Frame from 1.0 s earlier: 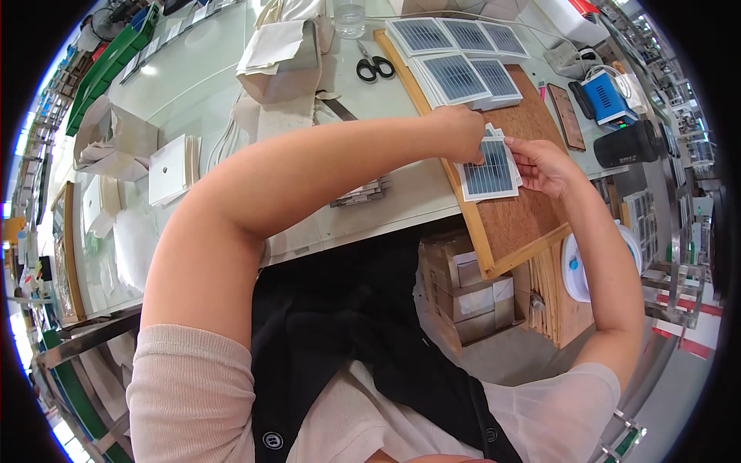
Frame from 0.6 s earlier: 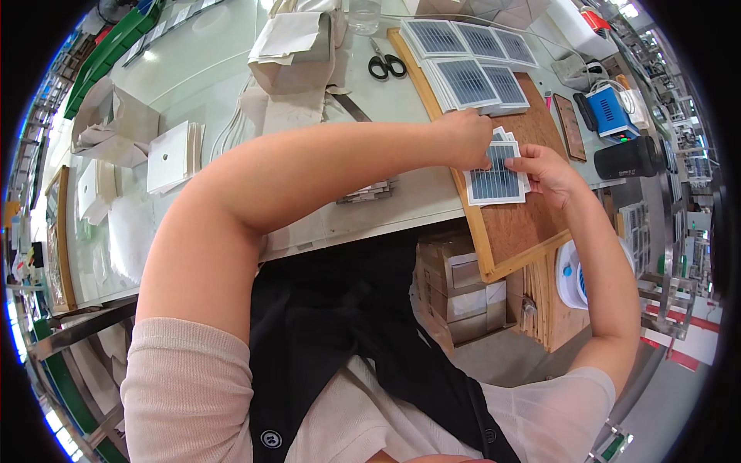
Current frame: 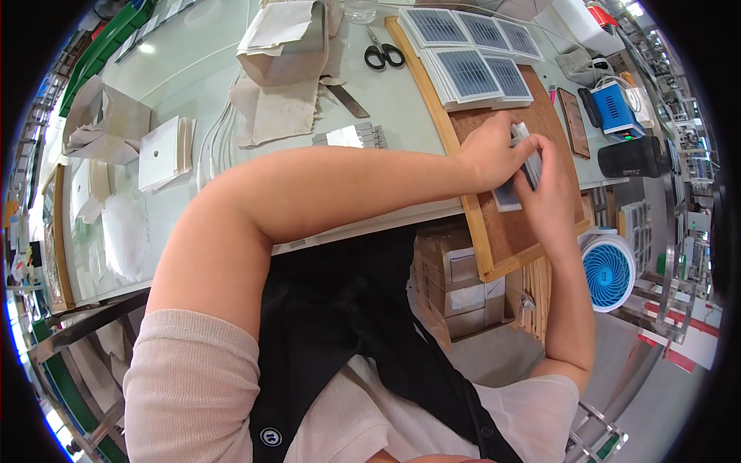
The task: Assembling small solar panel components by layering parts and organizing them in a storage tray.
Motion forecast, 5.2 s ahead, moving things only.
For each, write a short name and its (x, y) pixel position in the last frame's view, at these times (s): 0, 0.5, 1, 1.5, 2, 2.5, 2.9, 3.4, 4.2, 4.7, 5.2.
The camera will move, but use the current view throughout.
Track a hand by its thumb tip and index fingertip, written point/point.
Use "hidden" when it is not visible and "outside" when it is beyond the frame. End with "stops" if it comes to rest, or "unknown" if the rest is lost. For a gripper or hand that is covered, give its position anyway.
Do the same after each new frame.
stack of small solar panels: (523, 160) (528, 152) (524, 152) (541, 95) (510, 72) (509, 76) (507, 75) stops
left hand: (530, 140)/(508, 123) (520, 105)/(501, 109) (519, 123)/(508, 127) (501, 141)/(483, 128) (479, 132)/(467, 119) (452, 78)/(425, 54) (479, 88)/(432, 55) (475, 91)/(434, 56) (382, 215)/(390, 157) (231, 308)/(245, 261) (236, 329)/(254, 292)
right hand: (520, 168)/(533, 141) (531, 158)/(549, 139) (512, 165)/(527, 150) (553, 94)/(545, 86) (513, 68)/(507, 67) (525, 73)/(521, 69) (522, 72)/(516, 68) (523, 72)/(526, 69) (541, 84)/(534, 83) (544, 91)/(541, 86) (554, 96)/(548, 89)

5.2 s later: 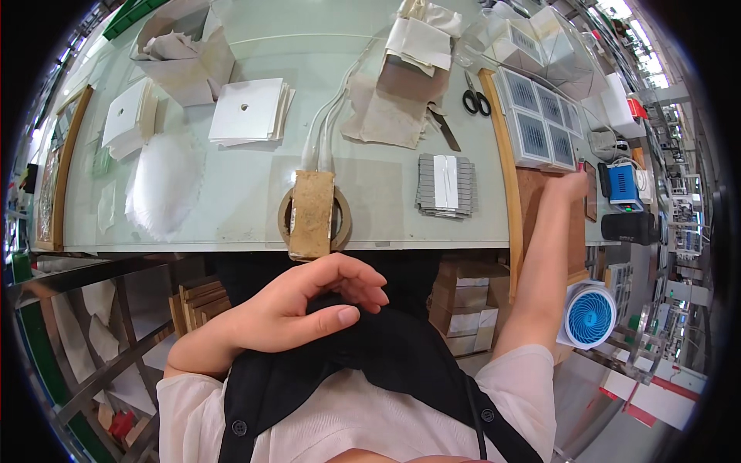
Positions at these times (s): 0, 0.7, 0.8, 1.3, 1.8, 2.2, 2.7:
white and beige cover sheets: (419, 45) (422, 45) (425, 45) (433, 41) (422, 39) (431, 38) (413, 28)
left hand: (354, 315)/(378, 280) (284, 304)/(302, 271) (276, 302)/(295, 270) (278, 272)/(289, 241) (257, 219)/(260, 198) (300, 211)/(303, 186) (418, 70)/(427, 52)
right hand: (583, 168)/(579, 160) (455, 64)/(461, 48) (456, 53)/(461, 37) (478, 39)/(477, 38) (493, 43)/(493, 42) (487, 42)/(487, 44) (484, 48)/(481, 50)

